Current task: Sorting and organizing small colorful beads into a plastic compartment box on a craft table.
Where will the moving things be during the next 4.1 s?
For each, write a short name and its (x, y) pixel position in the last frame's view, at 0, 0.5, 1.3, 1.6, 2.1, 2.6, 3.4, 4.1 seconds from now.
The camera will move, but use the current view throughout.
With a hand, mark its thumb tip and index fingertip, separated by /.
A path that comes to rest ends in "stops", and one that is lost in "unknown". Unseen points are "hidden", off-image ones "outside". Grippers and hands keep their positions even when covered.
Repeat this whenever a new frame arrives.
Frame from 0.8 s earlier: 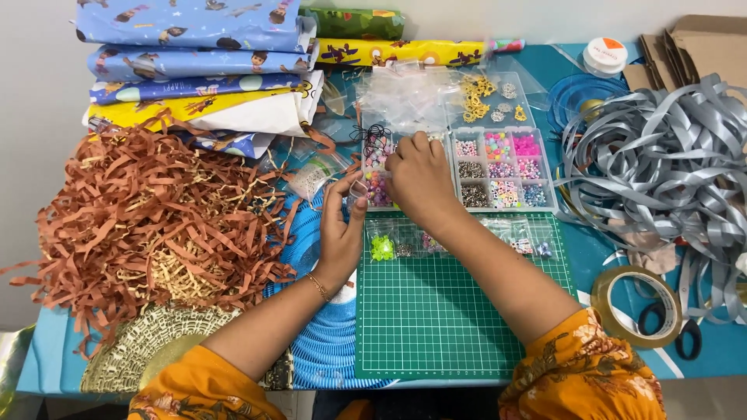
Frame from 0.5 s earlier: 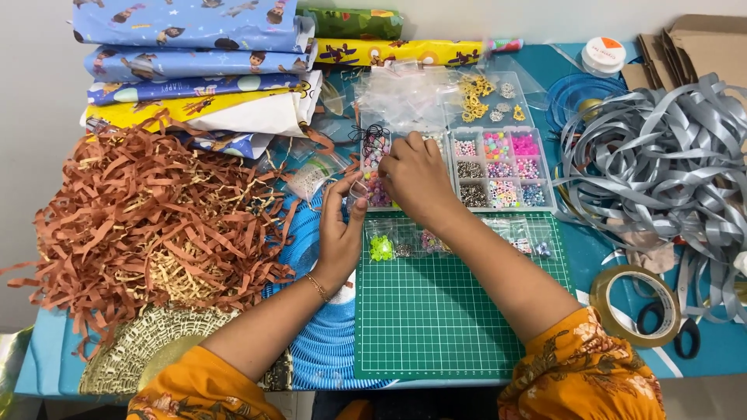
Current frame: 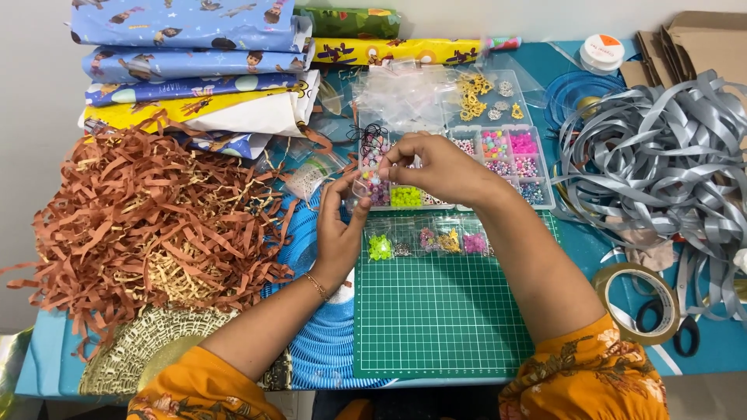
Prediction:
small clear zip bag: (361, 191) (367, 197) (372, 190) (370, 195) (373, 198) (369, 205) (370, 203) (383, 198)
bunch of blue and white beads: hidden hidden (405, 172) hidden hidden hidden hidden (388, 206)
left hand: (365, 197)/(360, 173) (378, 207)/(367, 179) (377, 207)/(362, 166) (375, 207)/(366, 181) (382, 206)/(376, 195) (380, 209)/(378, 206) (377, 205)/(372, 198) (372, 201)/(374, 194)
right hand: (386, 175)/(383, 174) (374, 198)/(378, 192) (386, 180)/(378, 178) (381, 188)/(376, 190) (384, 195)/(380, 194) (381, 208)/(373, 200) (385, 203)/(379, 203) (387, 201)/(377, 189)

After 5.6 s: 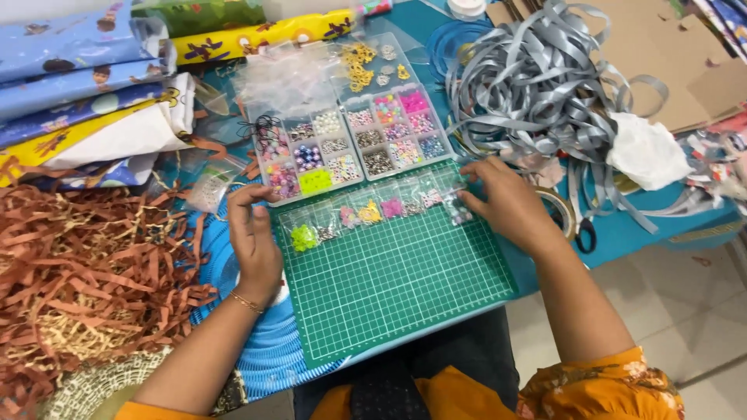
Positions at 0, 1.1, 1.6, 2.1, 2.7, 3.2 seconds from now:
left hand: (256, 207)/(270, 194) (347, 276)/(348, 257) (302, 219)/(296, 195) (321, 222)/(314, 202) (325, 228)/(317, 222) (321, 225)/(310, 233)
right hand: (463, 201)/(462, 180) (327, 92)/(335, 89) (340, 220)/(327, 214) (334, 213)/(324, 212) (333, 219)/(336, 219) (328, 230)/(336, 233)

